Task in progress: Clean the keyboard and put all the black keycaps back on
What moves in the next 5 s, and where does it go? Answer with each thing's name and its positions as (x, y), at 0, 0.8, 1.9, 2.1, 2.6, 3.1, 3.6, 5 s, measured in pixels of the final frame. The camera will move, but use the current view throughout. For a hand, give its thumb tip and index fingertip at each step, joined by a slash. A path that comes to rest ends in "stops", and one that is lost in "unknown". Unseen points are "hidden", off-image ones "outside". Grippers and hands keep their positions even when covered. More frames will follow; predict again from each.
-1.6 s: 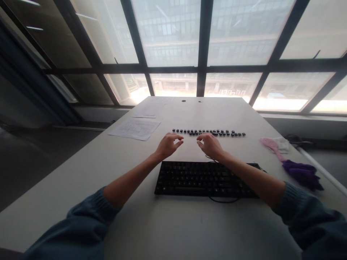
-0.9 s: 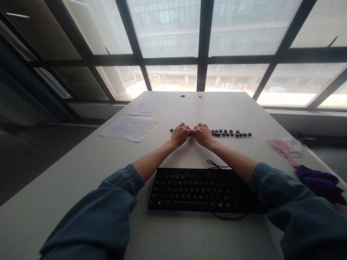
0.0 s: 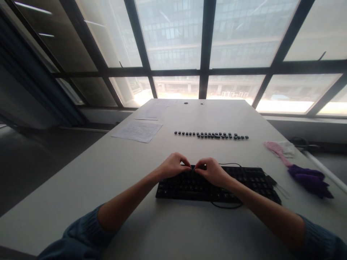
black keycap: (198, 136) (198, 136) (198, 136) (198, 136) (199, 135) (199, 136) (198, 159) (202, 172)
black keycap: (202, 137) (202, 137) (202, 137) (202, 137) (202, 135) (202, 136) (204, 157) (205, 173)
left hand: (190, 169)/(191, 169) (190, 170)/(192, 173) (191, 170)/(191, 173) (189, 146)/(190, 145) (198, 135)/(200, 136) (198, 136)/(199, 138) (199, 159)/(199, 159) (201, 177)/(204, 175)
right hand: (196, 170)/(195, 171) (197, 171)/(194, 175) (197, 174)/(196, 175) (205, 150)/(204, 149) (203, 135)/(203, 136) (203, 136)/(201, 138) (206, 158)/(205, 159) (207, 175)/(205, 178)

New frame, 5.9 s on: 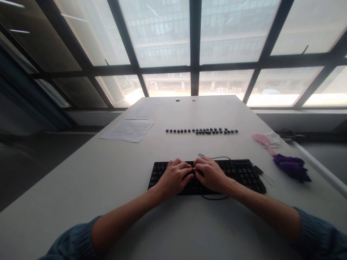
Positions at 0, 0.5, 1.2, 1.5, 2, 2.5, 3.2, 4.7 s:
black keycap: (197, 133) (197, 133) (197, 132) (196, 132) (195, 154) (193, 153) (194, 155) (199, 166)
black keycap: (201, 133) (201, 133) (200, 132) (199, 131) (208, 147) (209, 149) (207, 154) (202, 165)
left hand: (193, 175)/(195, 172) (188, 142)/(189, 139) (197, 133)/(199, 134) (196, 134)/(197, 135) (190, 148)/(192, 146) (195, 155)/(196, 154) (194, 156)/(193, 154) (200, 168)/(201, 167)
right hand: (196, 171)/(196, 174) (206, 137)/(204, 136) (201, 131)/(200, 134) (200, 133)/(198, 134) (208, 148)/(207, 147) (210, 151)/(208, 150) (207, 155)/(205, 154) (205, 165)/(200, 167)

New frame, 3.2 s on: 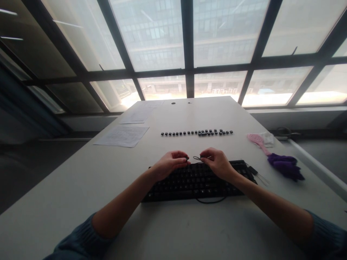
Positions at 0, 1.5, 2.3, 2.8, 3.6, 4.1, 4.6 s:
black keycap: (188, 158) (194, 169) hidden hidden hidden hidden hidden
black keycap: (201, 157) (197, 168) (196, 172) hidden hidden hidden hidden
black keycap: (200, 135) (200, 135) (200, 135) (200, 135) (200, 135) (200, 134) (200, 165)
wide black keycap: (204, 135) (204, 135) (204, 135) (204, 135) (204, 135) (203, 133) (210, 162)
left hand: (188, 160)/(187, 157) (194, 172)/(196, 170) (196, 177)/(195, 173) (188, 161)/(191, 162) (198, 134)/(199, 134) (199, 135)/(200, 135) (200, 166)/(201, 165)
right hand: (201, 158)/(200, 157) (199, 169)/(195, 171) (198, 173)/(198, 178) (203, 165)/(201, 168) (207, 133)/(205, 133) (205, 134)/(204, 135) (211, 162)/(210, 163)

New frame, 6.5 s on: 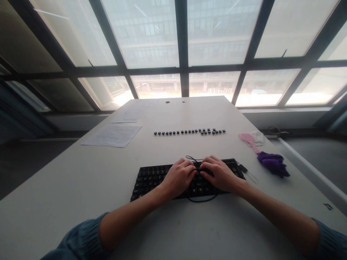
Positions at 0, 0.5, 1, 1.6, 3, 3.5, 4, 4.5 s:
black keycap: (202, 134) (202, 134) (203, 133) (204, 142) (210, 167) (211, 166) (211, 167) hidden
black keycap: (205, 134) (205, 134) (205, 132) (210, 138) (214, 166) stops
left hand: (196, 172)/(197, 173) (197, 135)/(198, 135) (203, 133)/(204, 134) (205, 143)/(206, 142) (210, 168)/(213, 166) (211, 167)/(212, 167) (211, 168)/(213, 168) (212, 169)/(212, 171)
right hand: (202, 173)/(201, 172) (213, 131)/(211, 131) (207, 132)/(205, 135) (210, 138)/(209, 139) (215, 167)/(213, 169) stops

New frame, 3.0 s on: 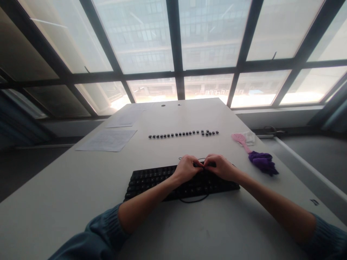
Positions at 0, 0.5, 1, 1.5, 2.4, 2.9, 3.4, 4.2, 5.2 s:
black keycap: (203, 134) (203, 134) (203, 134) (203, 134) (203, 134) (203, 134) (203, 134) (203, 134) (210, 165)
black keycap: (207, 134) (207, 134) (207, 134) (207, 134) (207, 134) (207, 134) (207, 134) (207, 133) (214, 165)
left hand: (202, 169)/(204, 167) (202, 168)/(204, 168) (202, 168)/(205, 169) (203, 170)/(203, 172) (205, 172)/(203, 175) (204, 169)/(204, 171) (200, 133)/(201, 132) (204, 135)/(205, 136) (211, 166)/(212, 168)
right hand: (207, 167)/(204, 169) (207, 168)/(204, 169) (207, 167)/(205, 169) (207, 168)/(205, 170) (208, 170)/(206, 173) (210, 168)/(207, 170) (211, 133)/(209, 133) (208, 133)/(207, 136) (217, 166)/(215, 168)

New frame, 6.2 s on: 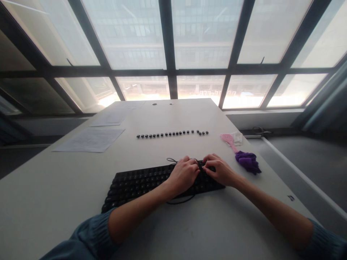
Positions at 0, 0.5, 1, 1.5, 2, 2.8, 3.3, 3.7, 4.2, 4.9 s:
black keycap: (200, 134) (200, 134) (201, 133) (205, 145) (208, 164) (207, 164) hidden hidden hidden hidden
black keycap: (203, 134) (203, 134) (203, 132) (209, 143) (212, 163) (210, 162) (210, 163) (211, 164) (210, 164) hidden
left hand: (200, 171)/(199, 173) (198, 133)/(198, 132) (200, 133)/(202, 135) (207, 146)/(206, 144) (207, 165)/(210, 165) (207, 166)/(209, 164) (208, 164)/(210, 170) (209, 173)/(211, 167) (209, 174)/(210, 168) (201, 171)/(205, 162)
right hand: (205, 169)/(205, 172) (208, 131)/(207, 130) (204, 132)/(203, 135) (210, 144)/(209, 144) (213, 164)/(211, 165) (212, 164)/(210, 167) (212, 163)/(208, 167) (211, 165)/(208, 167) (213, 166)/(210, 168) (214, 145)/(211, 142)

